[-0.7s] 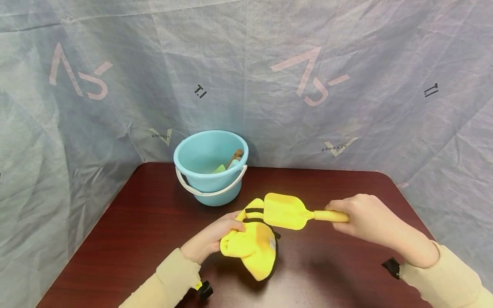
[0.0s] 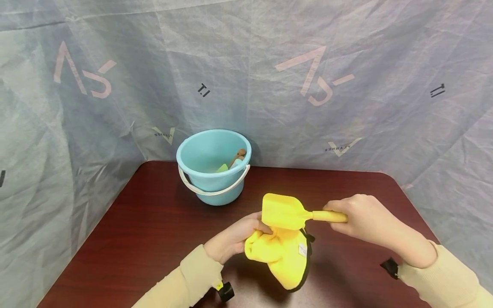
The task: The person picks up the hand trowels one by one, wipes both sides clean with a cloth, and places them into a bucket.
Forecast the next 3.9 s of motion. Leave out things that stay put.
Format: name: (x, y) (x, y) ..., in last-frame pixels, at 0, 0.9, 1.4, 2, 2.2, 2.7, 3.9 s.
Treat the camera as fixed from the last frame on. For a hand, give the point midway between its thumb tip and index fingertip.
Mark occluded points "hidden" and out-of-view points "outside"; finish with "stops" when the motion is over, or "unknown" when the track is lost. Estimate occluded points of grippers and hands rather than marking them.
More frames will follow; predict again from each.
yellow cloth with black trim: (283, 250) (289, 248) (281, 248) (267, 244) (261, 240) (246, 239) hidden
left hand: (279, 225) (284, 228) (278, 223) (263, 220) (256, 219) (241, 218) unknown

